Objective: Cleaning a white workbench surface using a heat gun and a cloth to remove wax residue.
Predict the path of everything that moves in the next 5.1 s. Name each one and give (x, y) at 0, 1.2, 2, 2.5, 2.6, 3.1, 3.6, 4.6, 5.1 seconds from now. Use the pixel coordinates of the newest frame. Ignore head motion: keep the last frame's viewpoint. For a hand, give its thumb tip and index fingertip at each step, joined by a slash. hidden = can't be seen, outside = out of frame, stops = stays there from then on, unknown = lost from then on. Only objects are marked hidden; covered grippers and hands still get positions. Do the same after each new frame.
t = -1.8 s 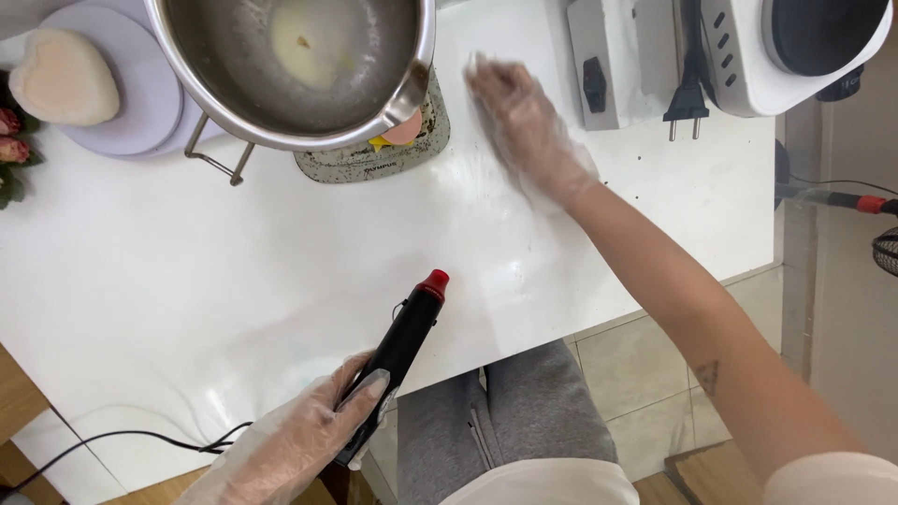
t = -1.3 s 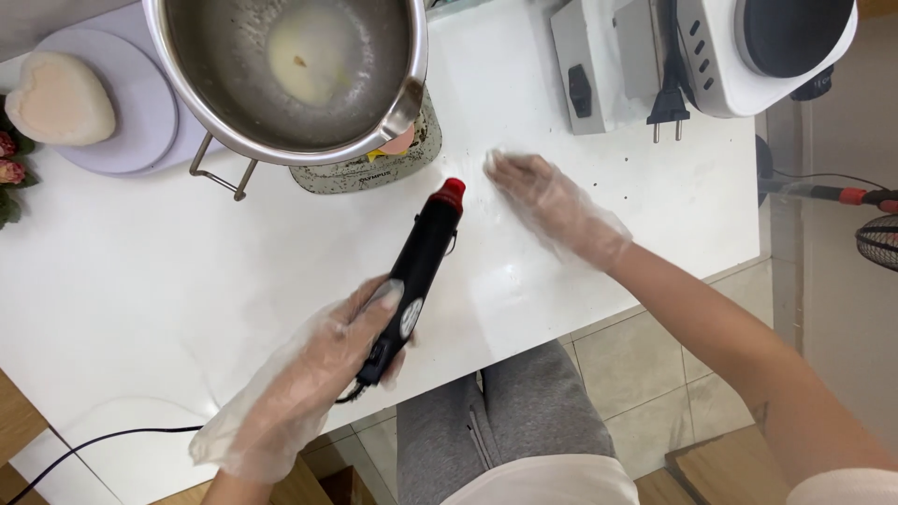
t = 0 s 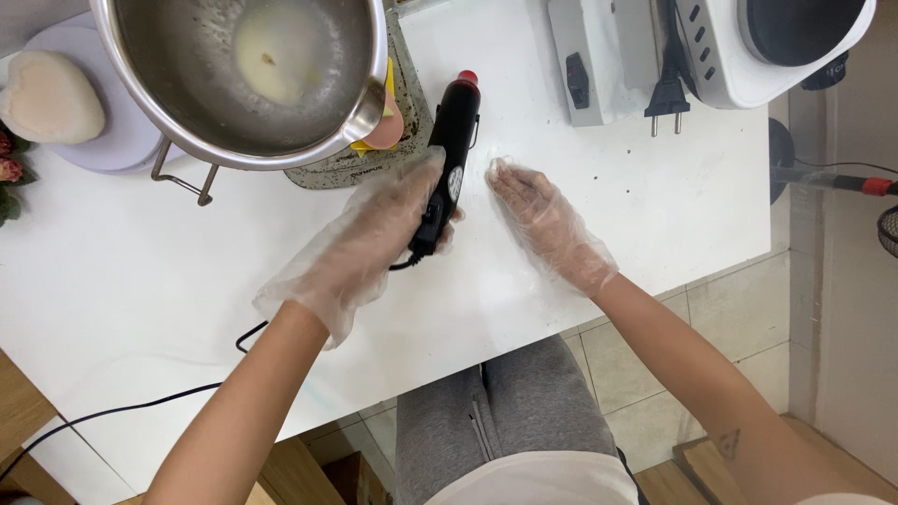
black heat gun with red nozzle: (446, 161) (404, 320) (403, 342) (397, 338) (395, 343) (387, 291) (374, 302) (381, 298) (371, 284)
small white wiping cloth: (497, 173) (429, 41) (525, 27) outside (545, 31) (554, 110) (525, 223) (503, 265) (522, 237)
left hand: (439, 152)/(457, 189) (397, 319)/(403, 328) (393, 351)/(399, 355) (391, 346)/(393, 348) (387, 347)/(389, 349) (379, 311)/(380, 302) (364, 310)/(368, 308) (369, 284)/(377, 313) (361, 281)/(369, 307)
right hand: (512, 202)/(489, 178) (431, 57)/(424, 52) (539, 77)/(518, 35) (538, 43)/(536, 21) (541, 71)/(543, 68) (553, 107)/(556, 139) (545, 236)/(526, 216) (539, 272)/(507, 245) (515, 248)/(515, 234)

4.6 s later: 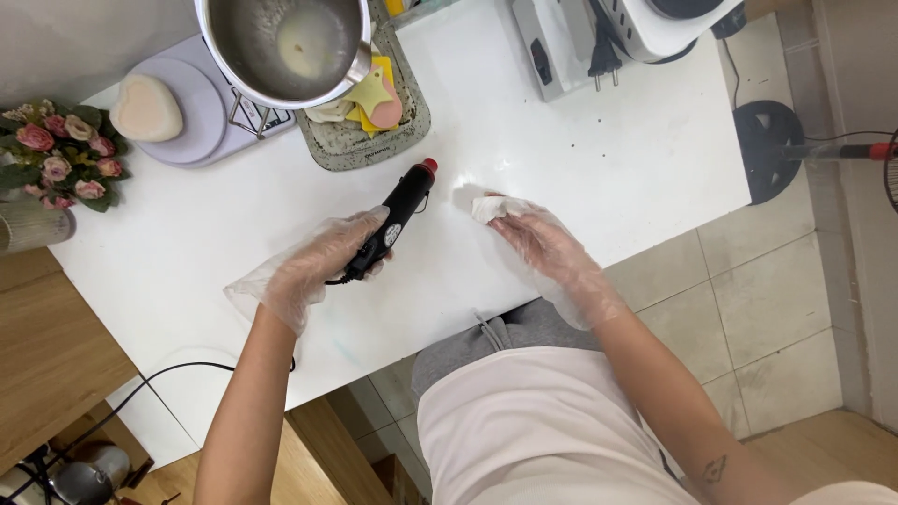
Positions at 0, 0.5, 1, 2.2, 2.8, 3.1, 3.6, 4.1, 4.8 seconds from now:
black heat gun with red nozzle: (390, 222) (383, 214) (380, 204) (360, 235) (347, 266) (345, 268) (342, 278) (326, 304) (275, 313)
small white wiping cloth: (488, 209) (507, 196) (495, 195) (438, 106) (433, 154) (424, 158) (424, 179) (428, 207) (430, 204)
left hand: (380, 207)/(388, 238) (374, 207)/(383, 236) (371, 197)/(382, 226) (350, 228)/(365, 252) (333, 262)/(347, 274) (329, 267)/(343, 276) (330, 274)/(342, 284) (317, 301)/(327, 308) (265, 318)/(281, 323)
right hand: (515, 207)/(491, 196) (501, 204)/(503, 196) (500, 207)/(496, 191) (435, 117)/(435, 107) (430, 170)/(426, 160) (418, 164)/(424, 165) (429, 182)/(421, 178) (428, 205)/(425, 182) (453, 209)/(428, 198)

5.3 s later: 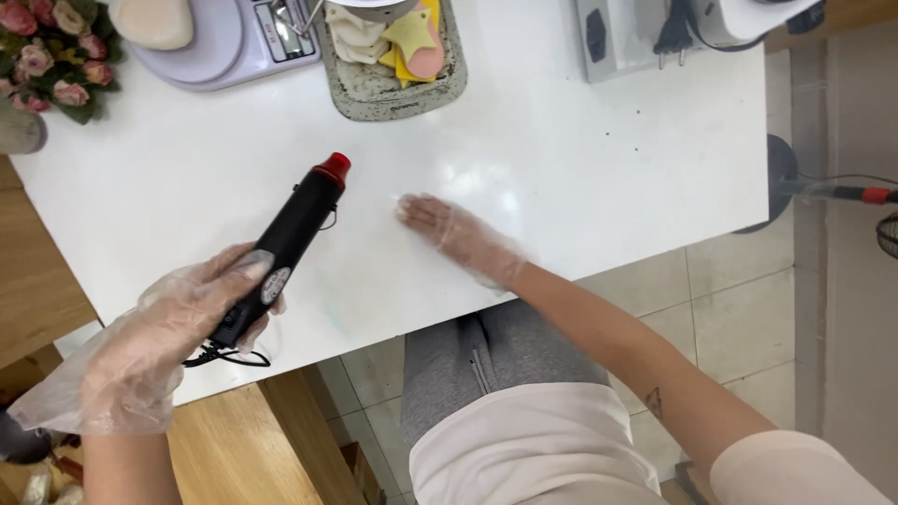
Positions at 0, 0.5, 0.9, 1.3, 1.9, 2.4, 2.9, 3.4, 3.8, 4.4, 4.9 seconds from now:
black heat gun with red nozzle: (281, 250) (440, 153) (501, 127) (524, 114) (518, 116) (531, 109) (527, 106) (526, 104) (525, 103) (525, 97) (493, 138)
small white wiping cloth: (406, 209) (522, 207) (594, 179) (600, 159) (599, 159) (603, 164) (609, 115) (607, 177) (600, 176) (605, 175) (566, 35)
left hand: (260, 258)/(271, 262) (442, 195)/(410, 175) (503, 152)/(467, 144) (523, 142)/(491, 136) (517, 146)/(487, 136) (528, 138)/(499, 127) (528, 133)/(495, 125) (527, 128)/(496, 122) (524, 126)/(494, 123) (523, 124)/(493, 117) (494, 162)/(458, 159)
right hand: (426, 226)/(415, 186) (543, 232)/(515, 208) (604, 204)/(589, 180) (620, 169)/(601, 155) (617, 169)/(607, 160) (620, 171)/(613, 165) (616, 133)/(612, 114) (611, 180)/(610, 171) (593, 180)/(597, 169) (598, 187)/(598, 174) (575, 37)/(568, 39)

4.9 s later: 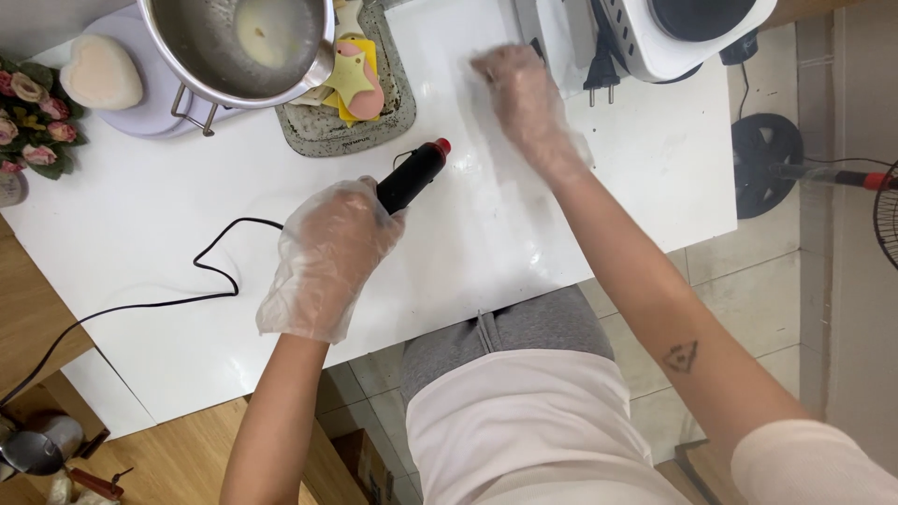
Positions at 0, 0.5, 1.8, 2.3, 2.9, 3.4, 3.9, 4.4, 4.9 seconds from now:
black heat gun with red nozzle: (401, 184) (381, 207) (382, 210) (379, 217) (381, 229) (375, 241) (377, 243) (383, 247) (367, 261)
small white wiping cloth: (481, 65) (496, 169) (499, 65) (496, 37) (532, 99) (527, 84) (521, 50) (499, 57) (461, 142)
left hand: (404, 208)/(370, 207) (387, 230)/(357, 232) (385, 240)/(356, 237) (382, 243)/(355, 248) (379, 254)/(352, 258) (375, 272)/(350, 272) (376, 272)/(346, 274) (383, 279)/(355, 278) (367, 288)/(343, 279)
right hand: (491, 66)/(483, 68) (489, 173)/(490, 172) (506, 89)/(504, 79) (515, 80)/(497, 40) (536, 123)/(522, 93) (525, 107)/(523, 80) (519, 81)/(521, 60) (512, 98)/(489, 65) (492, 176)/(450, 155)

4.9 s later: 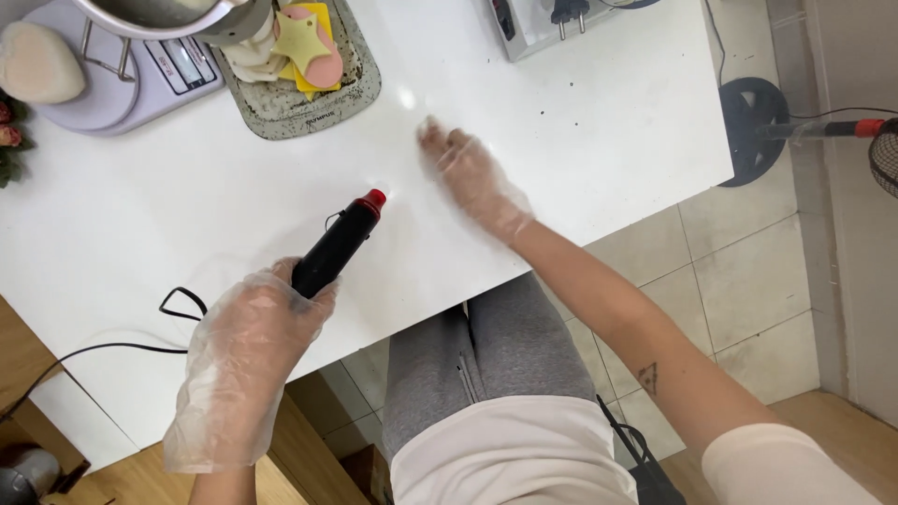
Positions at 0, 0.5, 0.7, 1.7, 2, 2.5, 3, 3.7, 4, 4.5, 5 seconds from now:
black heat gun with red nozzle: (326, 258) (299, 267) (304, 278) (384, 238) (383, 234) (231, 187) stops
small white wiping cloth: (427, 129) (415, 239) (452, 166) (598, 252) (544, 223) (371, 256) (130, 476) (97, 425) outside hidden hidden
left hand: (331, 288)/(304, 280) (313, 299)/(283, 277) (314, 309)/(284, 286) (373, 265)/(364, 228) (366, 251)/(362, 223) (352, 310)/(315, 284) outside outside outside outside outside
right hand: (463, 162)/(416, 144) (463, 224)/(409, 219) (489, 203)/(428, 185) (598, 275)/(599, 250) (557, 239)/(546, 207) (386, 262)/(370, 248) (126, 475)/(136, 461) (87, 442)/(107, 404) outside outside outside

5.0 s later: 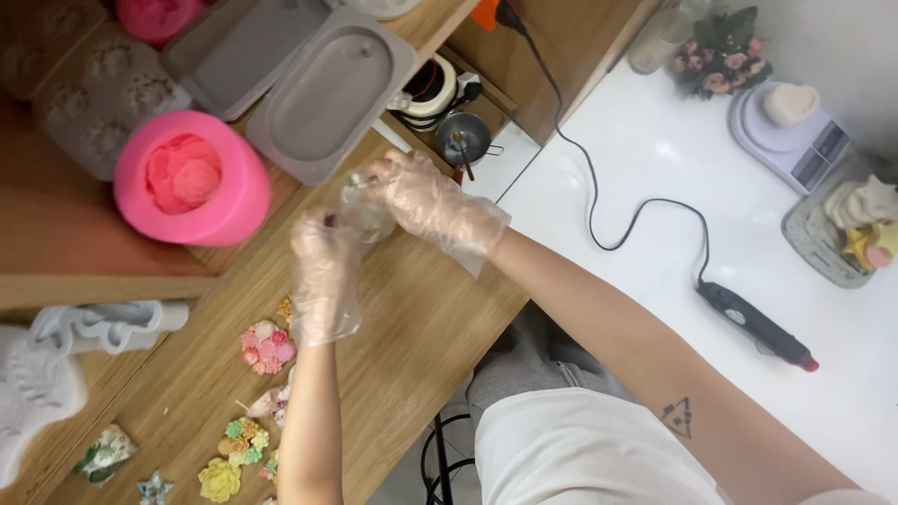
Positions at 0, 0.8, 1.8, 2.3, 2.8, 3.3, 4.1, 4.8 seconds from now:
black heat gun with red nozzle: (758, 325) (758, 325) (715, 396) (755, 432) outside (821, 503) (791, 493) (779, 498)
clear plastic bag of used tissues: (365, 210) (359, 263) (495, 373) (495, 373) hidden hidden hidden hidden
left hand: (343, 228)/(342, 219) (354, 290)/(319, 269) (721, 468)/(688, 452) outside outside outside/(747, 451) (782, 500)/(750, 444) outside/(732, 444)
right hand: (382, 209)/(364, 194) (677, 362)/(663, 342) (692, 372)/(694, 355) (721, 421)/(726, 396) outside/(803, 494) (712, 468)/(748, 443) (675, 460)/(703, 427) (671, 469)/(700, 438)

